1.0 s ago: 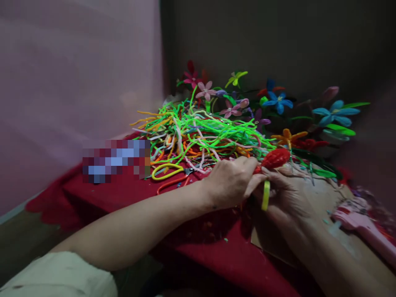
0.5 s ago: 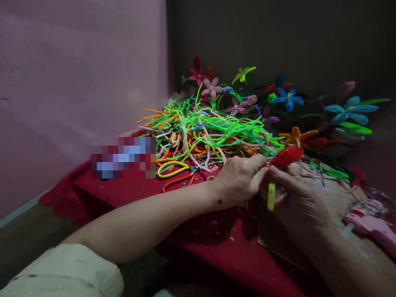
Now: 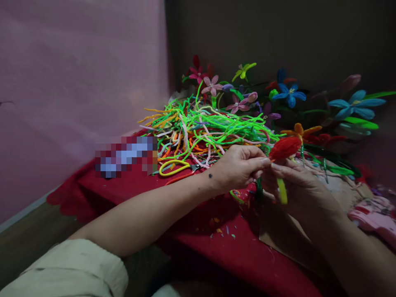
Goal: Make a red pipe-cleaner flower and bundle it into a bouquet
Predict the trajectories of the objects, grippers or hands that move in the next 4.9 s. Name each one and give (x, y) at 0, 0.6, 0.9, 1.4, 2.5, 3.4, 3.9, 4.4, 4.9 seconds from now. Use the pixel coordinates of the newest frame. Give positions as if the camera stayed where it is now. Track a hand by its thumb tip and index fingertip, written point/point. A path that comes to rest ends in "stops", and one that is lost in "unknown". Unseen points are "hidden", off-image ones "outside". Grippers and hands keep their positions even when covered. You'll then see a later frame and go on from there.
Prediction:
red pipe-cleaner flower bud on a stem: (284, 148) (298, 153) (300, 153) (293, 153) (298, 147) (295, 150) (298, 147) (305, 148) (299, 142)
small yellow tape roll: (282, 191) (287, 195) (284, 194) (276, 190) (294, 189) (287, 185) (294, 186) (299, 184) (299, 184)
left hand: (272, 161)/(268, 169) (276, 164)/(278, 176) (280, 170)/(277, 184) (271, 173)/(265, 168) (282, 165)/(276, 170) (271, 165)/(265, 175) (280, 161)/(272, 172) (285, 167)/(281, 180) (276, 161)/(273, 169)
right hand: (270, 169)/(270, 161) (279, 172)/(278, 160) (276, 171)/(279, 168) (271, 168)/(277, 162) (280, 170)/(280, 159) (278, 165)/(280, 161) (280, 165)/(280, 156) (286, 165)/(281, 160) (285, 164)/(282, 154)

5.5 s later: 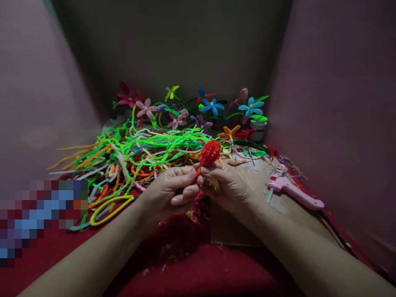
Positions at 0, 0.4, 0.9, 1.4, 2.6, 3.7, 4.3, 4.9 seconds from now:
small yellow tape roll: (214, 186) (212, 185) (214, 183) (209, 181) (208, 179) (205, 182) hidden hidden
left hand: (199, 172)/(201, 184) (196, 176)/(198, 180) (197, 170)/(193, 185) (200, 171)/(202, 183) (199, 171)/(201, 184) (196, 170)/(197, 178) (198, 175)/(198, 174) (198, 173)/(199, 179)

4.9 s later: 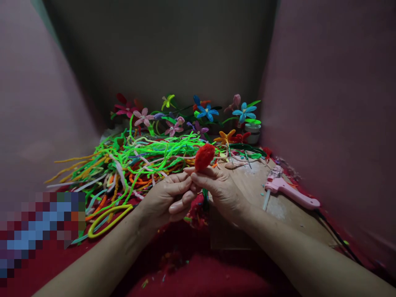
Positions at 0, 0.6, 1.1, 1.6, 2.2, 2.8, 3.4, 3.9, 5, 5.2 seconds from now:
right hand: (193, 177)/(187, 175) (194, 173)/(190, 170) (196, 174)/(190, 177) (196, 173)/(193, 172) (196, 175)/(190, 175) (195, 174)/(194, 173) (195, 176)/(189, 173) (196, 174)/(196, 172) stops

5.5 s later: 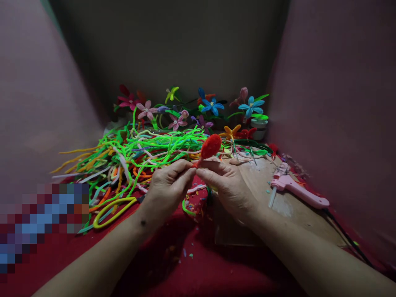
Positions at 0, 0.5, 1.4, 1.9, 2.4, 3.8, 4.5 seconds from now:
red pipe-cleaner flower bud on a stem: (210, 147) (210, 147) (214, 150) (212, 148) (215, 148) (209, 147) (217, 153)
left hand: (196, 171)/(197, 179) (197, 172)/(198, 180) (202, 177)/(200, 188) (201, 173)/(196, 185) (203, 176)/(202, 187) (199, 172)/(196, 182) (197, 177)/(198, 176)

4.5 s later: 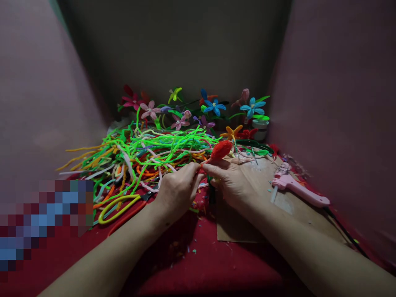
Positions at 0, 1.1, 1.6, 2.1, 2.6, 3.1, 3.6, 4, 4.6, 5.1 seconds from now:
red pipe-cleaner flower bud on a stem: (220, 151) (220, 151) (213, 147) (215, 146) (218, 153) (217, 147) (219, 150) (216, 146) (214, 147) (218, 152)
left hand: (201, 175)/(201, 174) (201, 176)/(200, 175) (201, 171)/(198, 181) (202, 170)/(202, 178) (197, 175)/(200, 178) (203, 170)/(202, 177) (203, 175)/(201, 178) (202, 171)/(201, 180) (203, 168)/(203, 177) (203, 176)/(201, 176)

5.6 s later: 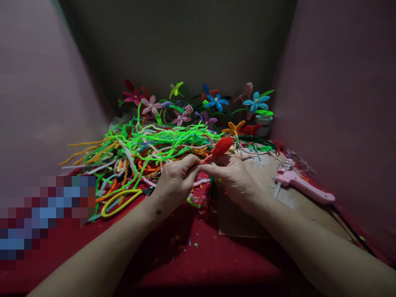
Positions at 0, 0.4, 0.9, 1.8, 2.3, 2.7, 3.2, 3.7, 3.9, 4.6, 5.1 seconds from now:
red pipe-cleaner flower bud on a stem: (222, 148) (221, 141) (224, 147) (218, 140) (227, 143) (225, 148) (219, 141) (219, 142) (217, 140) (222, 142) (221, 140)
left hand: (201, 167)/(201, 173) (205, 164)/(202, 170) (205, 169)/(201, 178) (206, 165)/(200, 174) (211, 169)/(207, 180) (204, 171)/(205, 173) (206, 164)/(201, 174) (207, 164)/(200, 173) (205, 163)/(200, 172) (204, 165)/(204, 170) (207, 165)/(205, 172)
right hand: (203, 166)/(205, 165) (206, 164)/(205, 161) (206, 167)/(206, 162) (204, 165)/(204, 160) (208, 162)/(213, 160) (205, 165)/(212, 164) (204, 164)/(208, 161) stops

